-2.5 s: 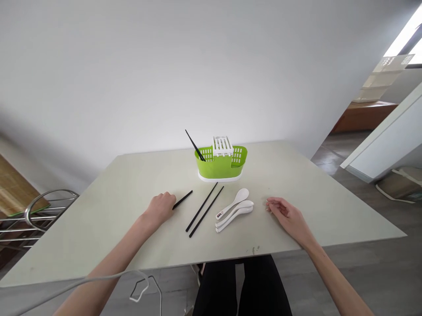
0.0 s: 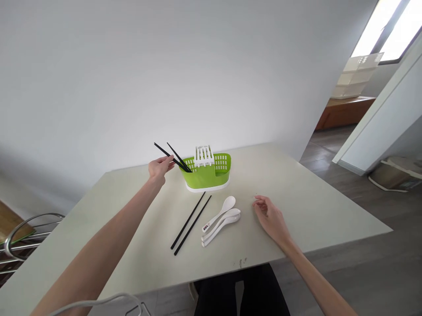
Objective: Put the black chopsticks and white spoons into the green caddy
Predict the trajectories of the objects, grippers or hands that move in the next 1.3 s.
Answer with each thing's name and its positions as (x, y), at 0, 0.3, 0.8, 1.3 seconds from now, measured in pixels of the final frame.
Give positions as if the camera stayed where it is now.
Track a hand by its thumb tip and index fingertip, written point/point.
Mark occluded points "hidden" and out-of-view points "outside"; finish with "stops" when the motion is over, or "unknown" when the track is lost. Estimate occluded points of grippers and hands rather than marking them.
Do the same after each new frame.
pair of black chopsticks: (172, 158) (179, 159) stops
left hand: (175, 156)/(170, 159) (183, 161)/(176, 162) (172, 163)/(169, 167) (197, 220)/(191, 216)

